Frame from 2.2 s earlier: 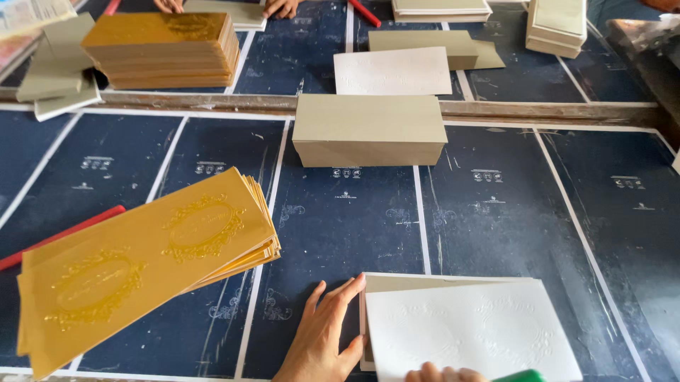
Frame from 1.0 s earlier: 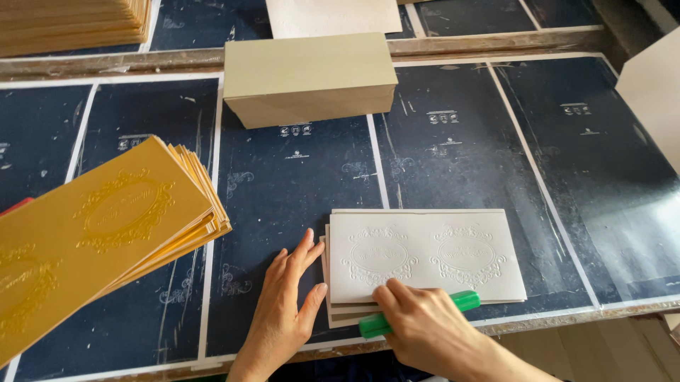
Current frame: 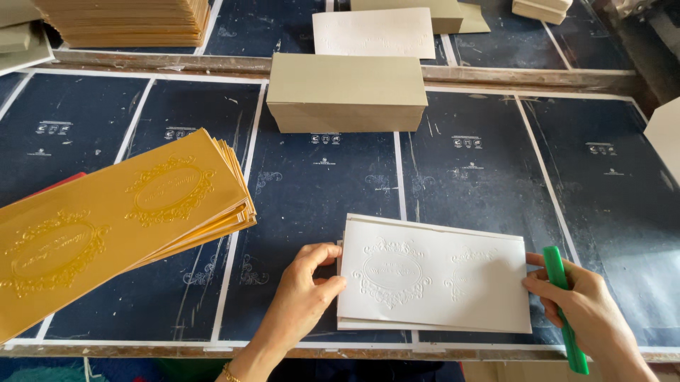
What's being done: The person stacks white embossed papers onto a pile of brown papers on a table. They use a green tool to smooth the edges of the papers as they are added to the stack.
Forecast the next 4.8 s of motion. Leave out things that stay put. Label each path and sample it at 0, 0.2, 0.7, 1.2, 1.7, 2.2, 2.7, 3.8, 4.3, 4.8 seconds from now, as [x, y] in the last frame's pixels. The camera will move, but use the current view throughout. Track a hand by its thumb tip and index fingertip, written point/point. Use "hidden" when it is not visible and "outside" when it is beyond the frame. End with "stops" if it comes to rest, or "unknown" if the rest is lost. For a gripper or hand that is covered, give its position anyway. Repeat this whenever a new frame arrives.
green smoothing tool: [564, 308] [560, 310] [556, 264] [440, 95] [462, 86] [597, 326] [573, 309] [560, 306] [549, 307] [545, 301]
white embossed paper: [433, 274] [435, 281] [430, 298] [430, 298] [430, 298] [430, 298] hidden hidden hidden hidden
grey-brown cardboard sheet: [346, 80] [346, 80] [346, 80] [342, 77] [344, 70] [431, 248] [432, 292] [431, 294] [425, 295] [424, 296]
left hand: [340, 281]/[350, 259] [343, 286]/[357, 273] [321, 283]/[329, 261] [308, 272]/[315, 251] [307, 270]/[317, 251] [319, 252]/[317, 215] [338, 307]/[332, 270] [337, 302]/[343, 278] stops
right hand: [527, 280]/[524, 261] [523, 283]/[515, 273] [530, 266]/[531, 257] [411, 119]/[420, 98] [418, 93]/[437, 84] [533, 318]/[536, 303] [538, 311]/[536, 301] [533, 308]/[534, 310] [523, 307]/[522, 305] [521, 304]/[525, 307]

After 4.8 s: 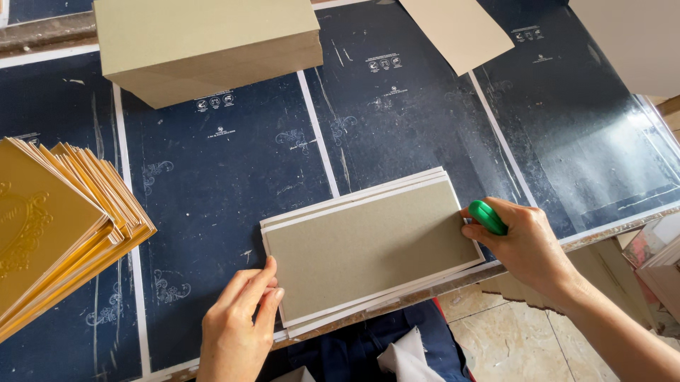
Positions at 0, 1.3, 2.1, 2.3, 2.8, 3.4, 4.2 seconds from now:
green smoothing tool: [490, 220] [438, 188] [451, 31] [429, 7] [460, 47] [393, 313] [320, 10]
white embossed paper: [455, 21] [455, 21] [455, 21] [449, 4] [417, 25] [369, 248] [376, 271]
left hand: [275, 290]/[277, 261] [280, 291]/[265, 240] [270, 279]/[245, 235] [260, 267]/[251, 240] [277, 297]/[244, 243] [257, 285]/[230, 235] [257, 280]/[233, 231]
right hand: [467, 228]/[472, 230] [430, 192]/[436, 170] [408, 29]/[439, 6] [404, 4]/outside [439, 35]/[441, 40] [358, 313]/[355, 304] [308, 54]/outside

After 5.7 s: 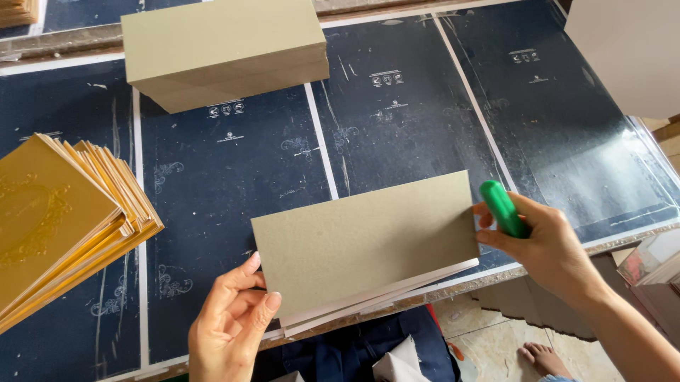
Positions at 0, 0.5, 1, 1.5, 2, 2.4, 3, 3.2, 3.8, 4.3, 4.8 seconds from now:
green smoothing tool: [505, 211] [486, 221] [483, 221] [491, 216] [490, 218] [480, 224] [316, 276] [417, 205] [434, 191] [494, 217] [514, 218]
pile of boards and white papers: [372, 265] [372, 265] [372, 265] [372, 265] [372, 265] [372, 265] [372, 265] [372, 265] [372, 265] [376, 249] [398, 226]
grey-brown cardboard sheet: [365, 244] [366, 255] [368, 255] [372, 248] [373, 247] [367, 254] [366, 251] [366, 251] [366, 251] [379, 247] [399, 229]
left hand: [276, 300]/[259, 261] [274, 299]/[269, 267] [274, 295]/[271, 267] [273, 290]/[272, 264] [273, 286]/[279, 263] [279, 294]/[274, 264] [292, 308]/[281, 261] [292, 310]/[281, 266] [292, 306]/[273, 252] [269, 281]/[246, 240] [259, 280]/[261, 264]
right hand: [479, 235]/[474, 216] [469, 241]/[464, 226] [469, 241]/[466, 230] [478, 237]/[471, 223] [476, 240]/[473, 222] [469, 241]/[466, 235] [327, 295]/[304, 259] [422, 222]/[421, 192] [432, 204]/[436, 182] [465, 211]/[472, 190] [484, 223]/[477, 202]

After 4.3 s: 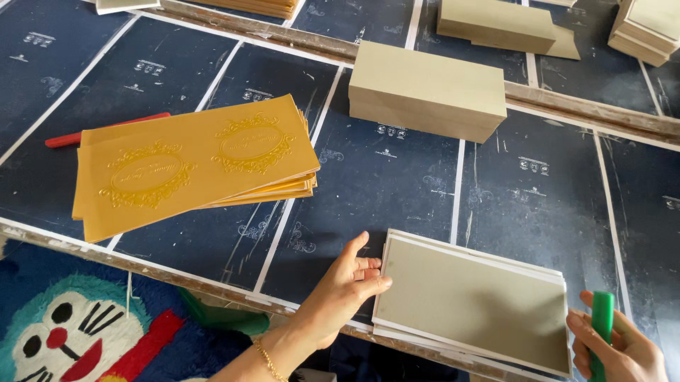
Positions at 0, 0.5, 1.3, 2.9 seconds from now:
green smoothing tool: [601, 334] [621, 347] [579, 323] [623, 337]
pile of boards and white papers: [473, 302] [502, 293] [445, 303] [456, 296]
grey-brown cardboard sheet: [473, 302] [499, 297] [444, 305] [456, 297]
left hand: [389, 279]/[368, 237] [392, 273]/[405, 260] [387, 295]/[382, 242] [297, 326]/[294, 291]
right hand: [573, 313]/[583, 298] [583, 336]/[580, 313] [553, 320]/[573, 310] [611, 325]/[636, 342]

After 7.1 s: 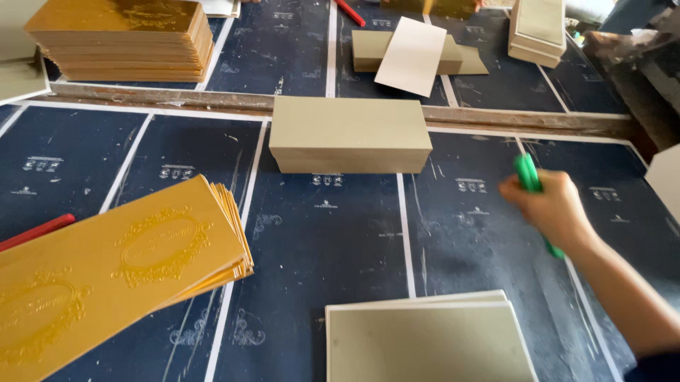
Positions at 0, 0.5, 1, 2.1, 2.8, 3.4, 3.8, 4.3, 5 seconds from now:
green smoothing tool: [539, 204] [457, 99] [589, 230] [471, 180] [459, 131] [609, 368] [574, 376] [571, 370] [571, 371]
white embossed paper: [410, 56] [410, 53] [431, 229] [435, 355] [435, 355] [435, 355] [435, 355] hidden hidden
grey-brown cardboard sheet: [350, 123] [350, 123] [350, 123] [350, 123] [354, 117] [442, 322] [432, 350] stops
right hand: [505, 190]/[509, 192] [443, 96]/[449, 90] [553, 220]/[535, 218] [447, 191]/[449, 161] [439, 141]/[434, 137] [552, 368]/[560, 344] [539, 376]/[537, 365] [542, 378]/[535, 360] [542, 376]/[540, 371]

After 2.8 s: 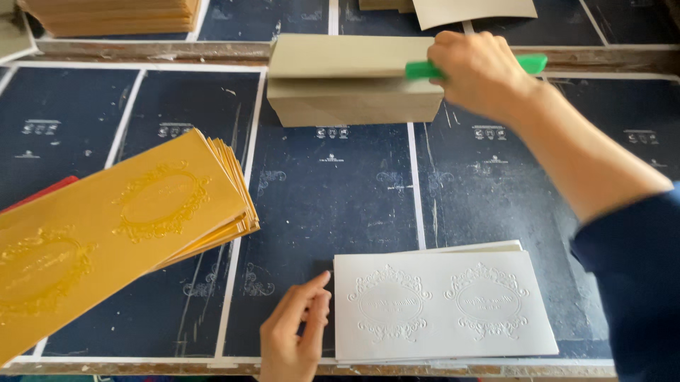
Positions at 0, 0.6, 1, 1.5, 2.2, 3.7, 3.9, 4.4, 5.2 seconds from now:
green smoothing tool: [476, 68] [629, 317] [588, 325] [585, 320] [584, 320] [464, 282] [363, 300] [420, 281] [577, 206]
grey-brown cardboard sheet: [356, 56] [451, 274] [441, 301] [442, 300] [442, 305] stops
white embossed paper: [474, 11] [474, 11] [474, 11] [474, 11] [474, 11] [474, 11] [474, 11] [474, 11] [519, 131]
left hand: [320, 299]/[328, 275] [350, 305]/[329, 255] [336, 320]/[333, 286] [344, 319]/[345, 290] [343, 319]/[347, 298] [341, 327]/[347, 286] [340, 326]/[340, 266] [339, 329]/[343, 274] [336, 323]/[346, 298]
right hand: [453, 81]/[447, 77] [566, 318]/[576, 295] [551, 326]/[549, 315] [553, 327]/[547, 310] [553, 326]/[552, 320] [450, 303]/[458, 275] [374, 300]/[374, 275] [426, 289]/[428, 260] [533, 194]/[550, 196]

